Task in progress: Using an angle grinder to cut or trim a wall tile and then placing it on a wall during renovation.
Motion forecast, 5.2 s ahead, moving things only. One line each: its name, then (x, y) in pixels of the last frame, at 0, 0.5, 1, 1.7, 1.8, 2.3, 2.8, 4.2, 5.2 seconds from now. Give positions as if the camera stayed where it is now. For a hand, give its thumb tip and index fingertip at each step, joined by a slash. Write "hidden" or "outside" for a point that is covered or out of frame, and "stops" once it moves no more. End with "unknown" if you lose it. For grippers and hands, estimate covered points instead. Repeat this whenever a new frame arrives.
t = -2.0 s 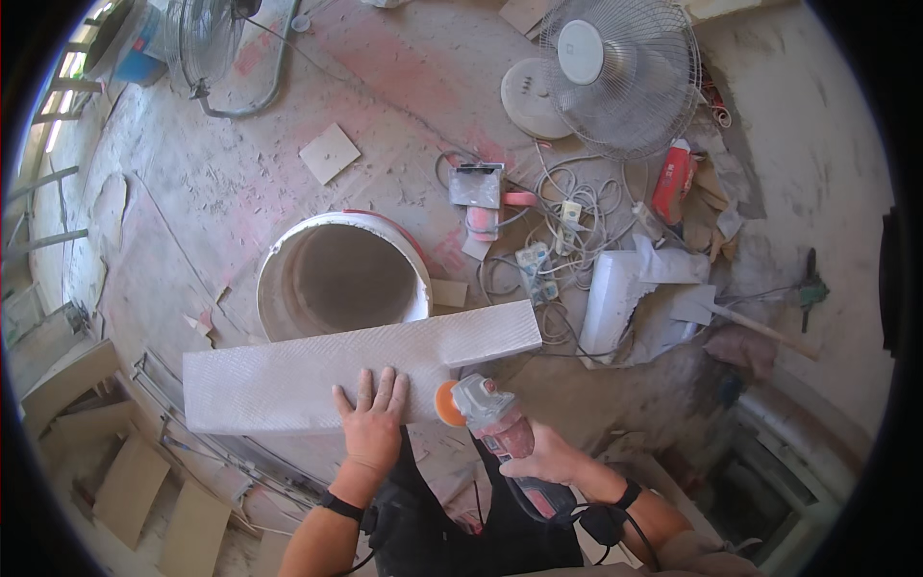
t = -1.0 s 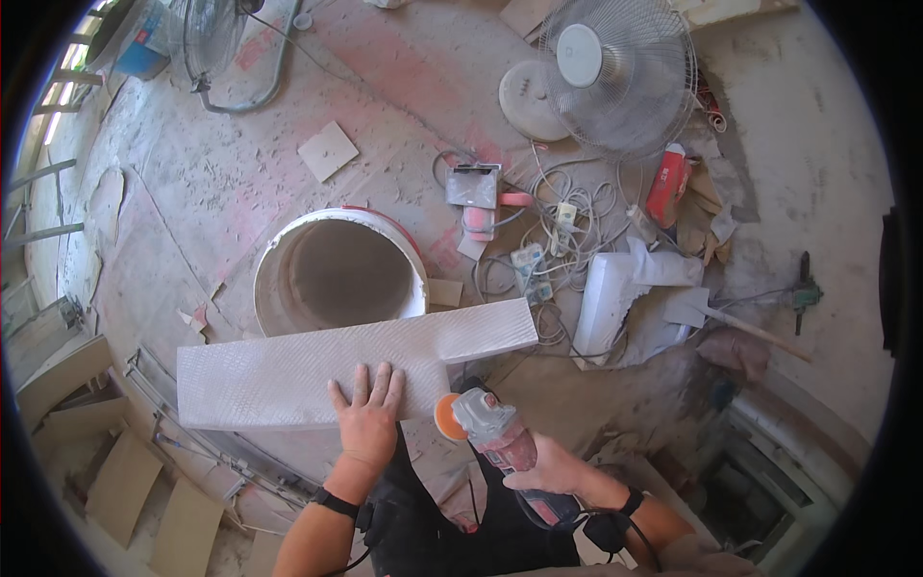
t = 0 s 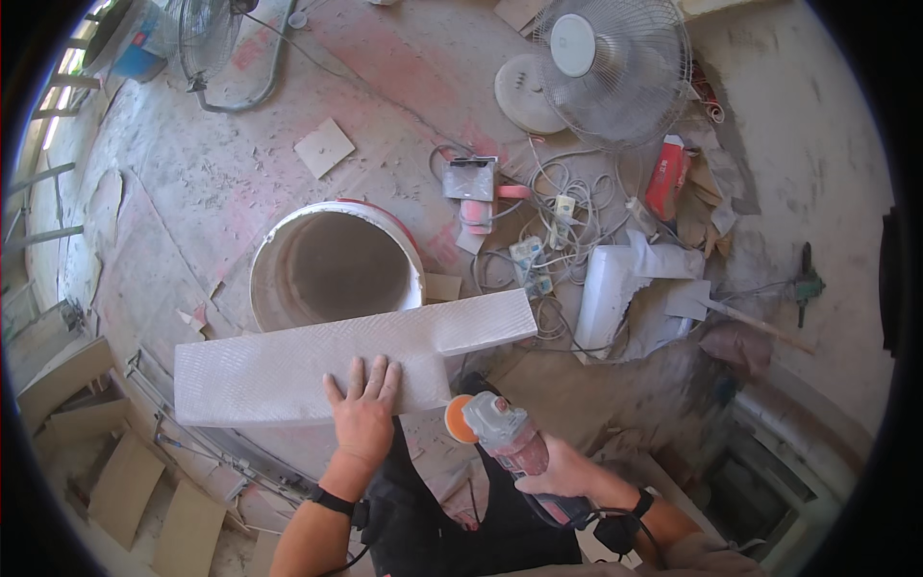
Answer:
long notched ceramic tile: (346, 365) (346, 365) (347, 362) (354, 354) (356, 351) (351, 315) (359, 311) (364, 317) (369, 318)
red angle grinder with orange disc: (522, 452) (515, 436) (510, 436) (504, 455) (491, 464) (469, 451) (435, 412) (425, 409) (420, 394)
left hand: (384, 396)/(393, 363) (380, 396)/(389, 362) (378, 396)/(388, 363) (364, 398)/(372, 361) (365, 393)/(372, 358) (361, 365)/(363, 314) (375, 337)/(348, 254) (378, 346)/(353, 263) (382, 344)/(357, 266)
right hand: (518, 479)/(518, 437) (509, 465)/(513, 422) (505, 463)/(508, 423) (494, 481)/(508, 446) (482, 485)/(497, 454) (455, 467)/(475, 446) (418, 419)/(443, 410) (407, 411)/(431, 413) (400, 396)/(429, 401)

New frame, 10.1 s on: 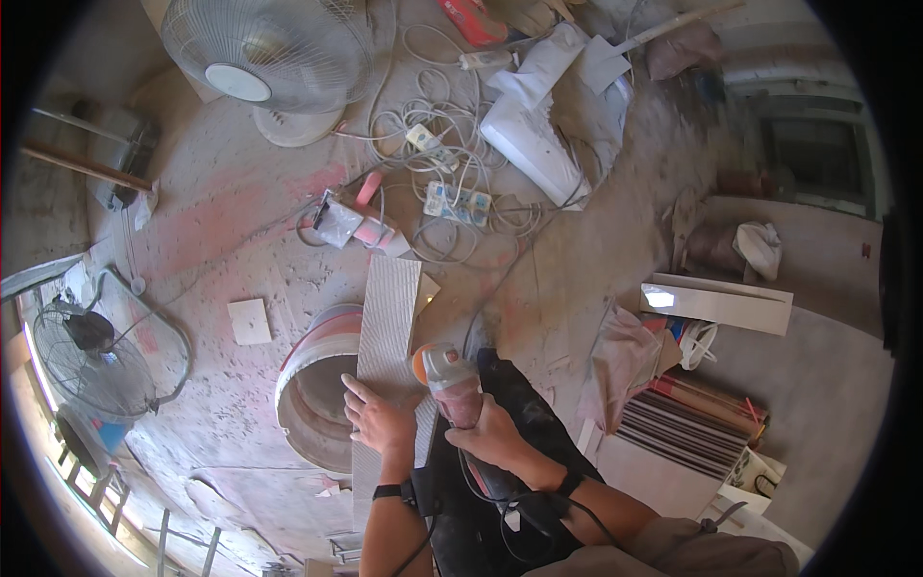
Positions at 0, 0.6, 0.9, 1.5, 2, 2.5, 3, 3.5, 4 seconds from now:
long notched ceramic tile: (387, 392) (382, 398) (384, 398) (386, 394) (384, 395) (378, 402) (374, 409) (370, 419) (386, 409)
red angle grinder with orange disc: (461, 404) (466, 411) (463, 411) (459, 409) (479, 411) (492, 417) (497, 420) (522, 394) (556, 361)
left hand: (416, 396)/(339, 375) (410, 399)/(336, 378) (414, 398)/(337, 376) (415, 396)/(339, 376) (414, 398)/(337, 377) (406, 406)/(329, 382) (403, 411)/(324, 388) (416, 429)/(347, 401) (413, 435)/(361, 408)
right hand: (450, 428)/(475, 399) (456, 432)/(484, 406) (450, 434)/(477, 405) (450, 432)/(476, 402) (465, 432)/(489, 406) (481, 436)/(499, 411) (486, 437)/(502, 413) (514, 414)/(524, 394) (542, 385)/(545, 358)

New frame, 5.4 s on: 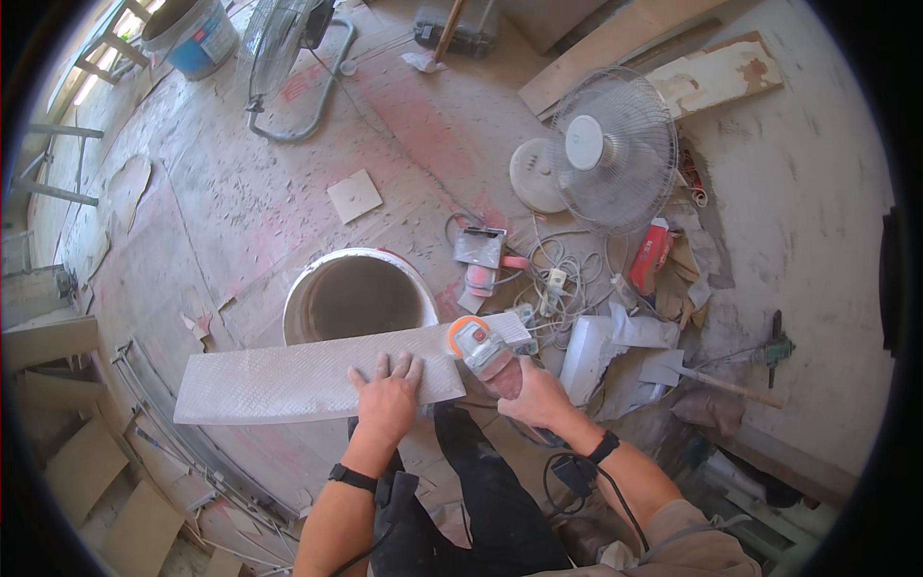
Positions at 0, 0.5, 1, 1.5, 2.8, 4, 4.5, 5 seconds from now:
red angle grinder with orange disc: (505, 378) (508, 380) (505, 381) (507, 382) (500, 387) (510, 389) (528, 389) (516, 394)
right hand: (504, 396)/(520, 367) (506, 396)/(524, 370) (501, 398)/(521, 373) (501, 400)/(522, 372) (498, 407)/(521, 380) (502, 409)/(526, 386) (517, 407)/(542, 389) (510, 413)/(537, 393)

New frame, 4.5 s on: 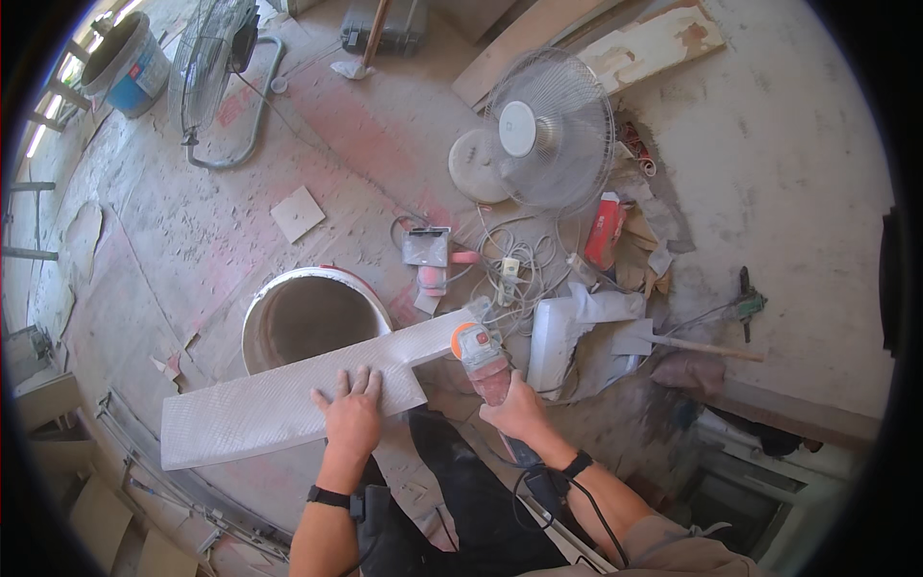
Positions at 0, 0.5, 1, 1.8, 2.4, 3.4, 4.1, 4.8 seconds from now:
long notched ceramic tile: (320, 394) (322, 393) (324, 389) (307, 332) (322, 334) (321, 364) (303, 397) (303, 396)
red angle grinder with orange disc: (493, 382) (482, 389) (511, 374) (535, 390) (519, 387) (478, 384) (479, 405) (476, 404)
left hand: (369, 401)/(373, 369) (364, 403)/(371, 370) (361, 406)/(370, 370) (333, 302)/(313, 296) (329, 290)/(307, 302) (330, 357)/(306, 342) (341, 379)/(334, 382) (341, 380)/(334, 383)
right hand: (485, 402)/(508, 381) (479, 409)/(504, 385) (501, 392)/(524, 374) (520, 408)/(531, 387) (501, 403)/(520, 378) (464, 404)/(490, 382) (464, 423)/(490, 403) (462, 421)/(488, 403)

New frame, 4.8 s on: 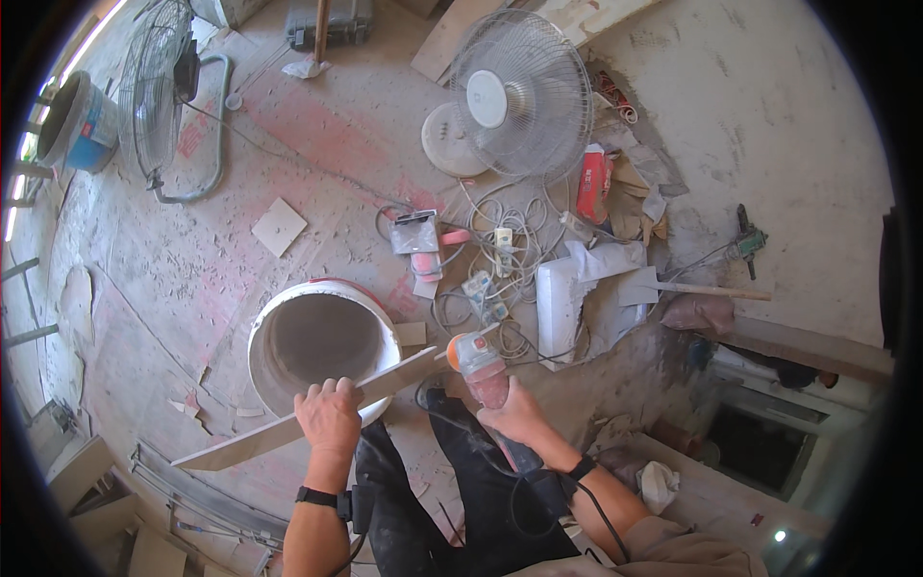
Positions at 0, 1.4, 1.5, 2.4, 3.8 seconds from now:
long notched ceramic tile: (320, 414) (336, 403) (337, 401) (336, 398) (340, 391)
red angle grinder with orange disc: (490, 388) (517, 368) (520, 365) (501, 373) (493, 353)
left hand: (353, 390)/(347, 395) (350, 389)/(341, 392) (349, 388)/(339, 390) (339, 389)/(325, 386) (352, 366)/(332, 373)
right hand: (480, 408)/(502, 384) (506, 385)/(525, 370) (509, 382)/(527, 366) (485, 387)/(505, 372) (499, 353)/(478, 352)

